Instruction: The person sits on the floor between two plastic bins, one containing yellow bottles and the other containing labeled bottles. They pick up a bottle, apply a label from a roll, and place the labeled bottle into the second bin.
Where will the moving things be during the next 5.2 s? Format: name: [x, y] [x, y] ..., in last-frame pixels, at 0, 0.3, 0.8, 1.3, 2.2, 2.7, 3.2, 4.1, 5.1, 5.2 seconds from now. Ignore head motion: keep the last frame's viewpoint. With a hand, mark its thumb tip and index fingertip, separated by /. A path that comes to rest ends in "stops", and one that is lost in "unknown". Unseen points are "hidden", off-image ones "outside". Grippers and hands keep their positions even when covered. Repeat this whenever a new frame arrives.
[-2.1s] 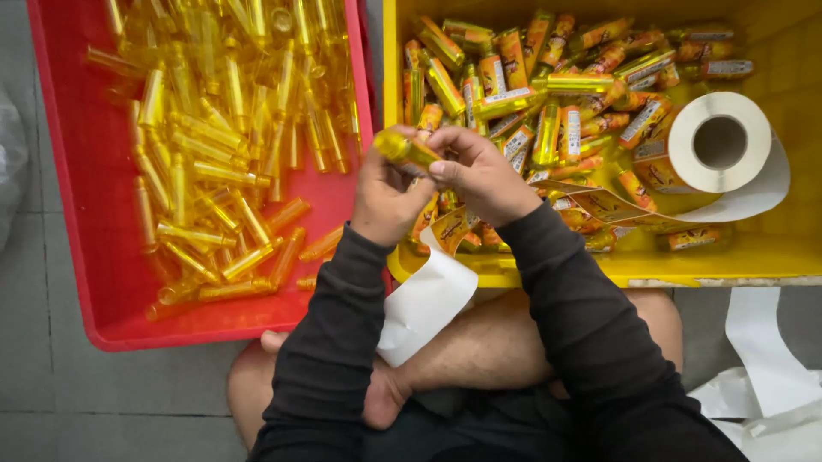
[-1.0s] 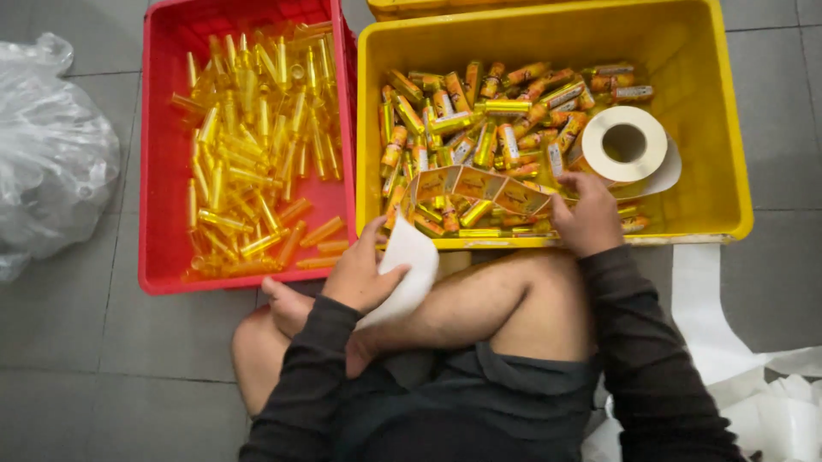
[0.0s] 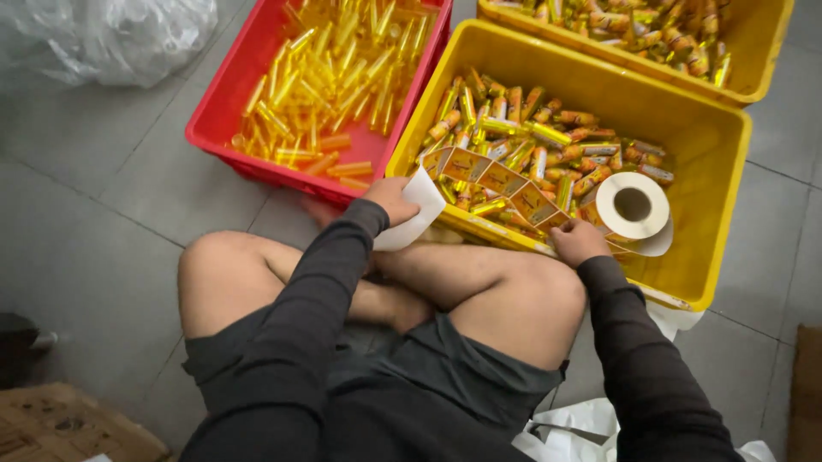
roll of orange labels with trailing strip: [631, 207] [629, 205] [629, 181] [611, 157] [591, 149] [583, 151] [555, 109] [560, 110] [563, 116] [563, 116]
orange sticker label: hidden hidden hidden [451, 182] [432, 182] [389, 162] [425, 160] [435, 135] stops
left hand: [421, 207]/[414, 190] [425, 212]/[417, 189] [443, 162]/[421, 140] [427, 172]/[440, 162] [398, 168]/[421, 164] [369, 155]/[390, 146] [417, 163]/[430, 149] [420, 176]/[420, 170] [419, 170]/[428, 167] [417, 166]/[427, 163]
right hand: [555, 232]/[560, 237] [556, 231]/[562, 235] [565, 223]/[573, 224] [578, 232]/[582, 235] [578, 227]/[595, 188] [589, 226]/[596, 208] [431, 135]/[424, 121] [416, 144]/[422, 137] [434, 147]/[430, 141] [426, 158]/[435, 141]

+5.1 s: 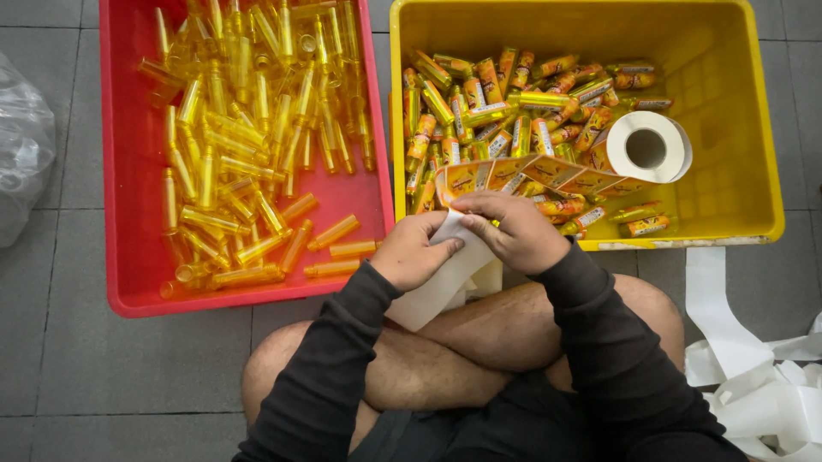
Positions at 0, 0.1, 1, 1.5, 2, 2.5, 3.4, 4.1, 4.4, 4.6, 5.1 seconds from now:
orange sticker label: [448, 190] [450, 193] [448, 191] [454, 197] [454, 202] [462, 205] [521, 190] [550, 138] [542, 128] [541, 125] [532, 126]
left hand: [456, 246]/[462, 235] [451, 242]/[457, 229] [448, 243]/[450, 203] [445, 251]/[451, 207] [451, 254]/[462, 215] [446, 252]/[459, 214] [484, 265]/[457, 186] [310, 175]/[282, 147] [311, 197]/[284, 196] [291, 210]/[281, 209] [376, 197]/[353, 165]
right hand: [467, 216]/[455, 206] [460, 230]/[460, 204] [468, 218]/[466, 216] [476, 219]/[469, 221] [471, 226]/[468, 230] [475, 219]/[474, 221] [504, 185]/[516, 179] [558, 150]/[561, 160] [548, 135]/[550, 150] [549, 134]/[544, 142] [534, 142]/[534, 143]

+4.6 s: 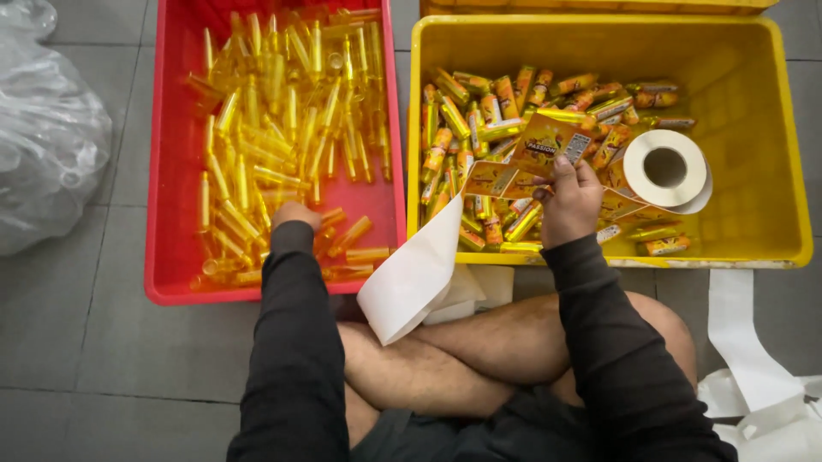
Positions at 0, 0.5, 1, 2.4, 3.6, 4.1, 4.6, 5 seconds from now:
yellow plastic bottle: hidden [374, 184] [391, 181] [422, 209] [413, 191] [417, 193] stops
orange sticker label: [554, 148] [544, 148] [505, 171] [479, 202] [488, 195] [488, 196] [486, 196] [481, 204]
left hand: [311, 216]/[303, 215] [383, 212]/[363, 180] [418, 210]/[379, 175] [444, 221]/[434, 197] [411, 199]/[407, 165] [409, 199]/[396, 157] [417, 201]/[403, 157] [414, 200]/[411, 159]
right hand: [560, 157]/[556, 164] [545, 164]/[545, 165] [503, 195]/[511, 180] [475, 212]/[483, 192] [484, 206]/[494, 182] [486, 208]/[495, 180] [487, 208]/[495, 183] [481, 210]/[489, 185]

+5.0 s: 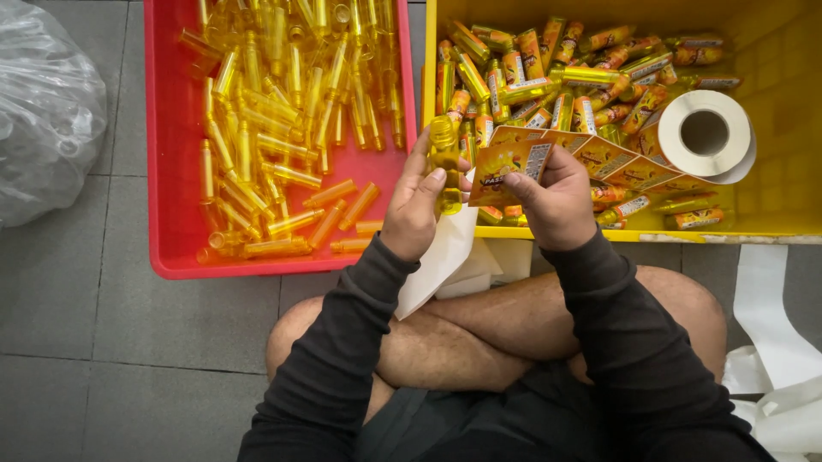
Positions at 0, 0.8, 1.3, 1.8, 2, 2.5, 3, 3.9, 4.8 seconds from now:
yellow plastic bottle: [446, 164] [454, 165] [456, 165] [460, 168] [460, 168] [469, 175] [465, 180] [478, 189] [475, 186]
orange sticker label: [511, 173] [496, 183] [493, 185] [492, 185] [491, 186] [494, 185] [488, 185] [487, 194] [482, 196]
left hand: [437, 171]/[433, 124] [455, 185]/[445, 132] [459, 189]/[448, 133] [463, 193]/[450, 135] [465, 195]/[449, 137] [488, 222]/[456, 142] [479, 213]/[453, 145] [483, 210]/[464, 148] [470, 195]/[460, 167]
right hand: [511, 180]/[521, 152] [488, 187]/[498, 163] [485, 189]/[495, 166] [486, 189]/[497, 166] [487, 189]/[498, 167] [502, 181]/[504, 168] [509, 169]/[504, 175] [506, 169]/[502, 185] [467, 201]/[470, 158]

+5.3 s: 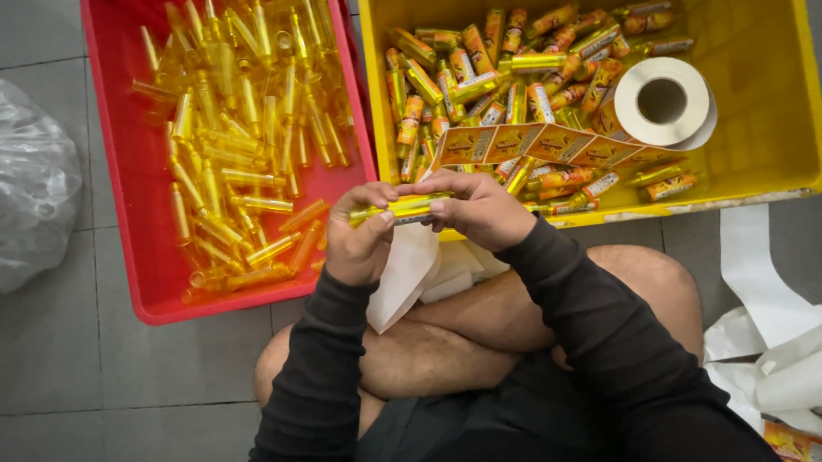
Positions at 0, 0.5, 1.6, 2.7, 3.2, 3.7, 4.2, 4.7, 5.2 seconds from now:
roll of orange labels with trailing strip: [660, 101] [660, 101] [658, 108] [648, 114] stops
yellow plastic bottle: [399, 209] [438, 93] [400, 78] stops
orange sticker label: hidden hidden [461, 216] [566, 127] [382, 184] [415, 215] [488, 132] [485, 134] [494, 130]
left hand: [394, 216]/[382, 206] [430, 216]/[390, 170] [452, 243]/[452, 230] [395, 229]/[383, 178] [382, 207]/[335, 158] [418, 241]/[388, 164] [318, 211]/[302, 214] [315, 214]/[303, 220] [342, 205]/[309, 170]
right hand: [430, 206]/[414, 184] [477, 154]/[497, 101] [453, 201]/[461, 195] [603, 125]/[595, 123] [433, 223]/[449, 155] [454, 218]/[453, 207] [490, 151]/[507, 141] [481, 148]/[497, 147] [479, 152]/[492, 134]

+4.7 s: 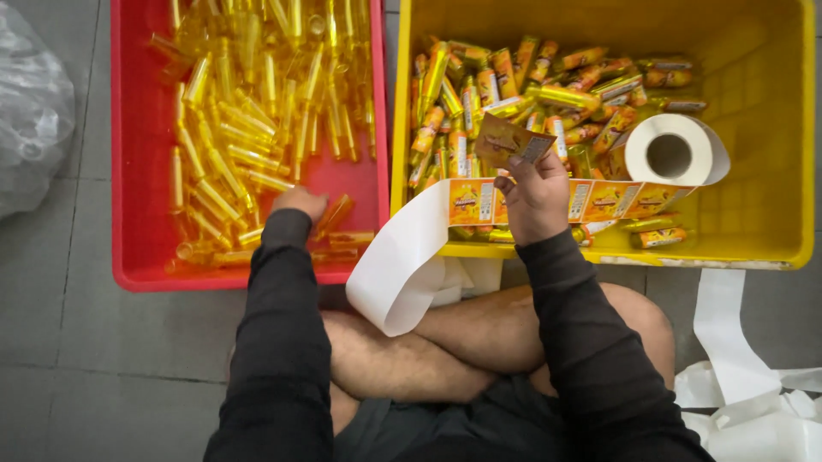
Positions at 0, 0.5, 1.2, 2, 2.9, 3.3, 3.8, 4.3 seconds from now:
yellow plastic bottle: hidden [348, 153] [416, 183] [415, 175] [416, 181] [415, 184] [420, 184] [424, 182]
orange sticker label: [514, 142] [525, 140] [485, 190] [460, 197] [451, 200] [448, 202] [447, 200] [453, 193]
left hand: [323, 197]/[309, 201] [362, 191]/[336, 150] [408, 186]/[401, 141] [404, 185]/[409, 138] [419, 197]/[413, 143] [422, 200]/[414, 145] [432, 208]/[414, 147] [450, 231]/[417, 146]
right hand: [507, 156]/[523, 157] [506, 159]/[522, 143] [487, 192]/[486, 182] [458, 200]/[459, 195] stops

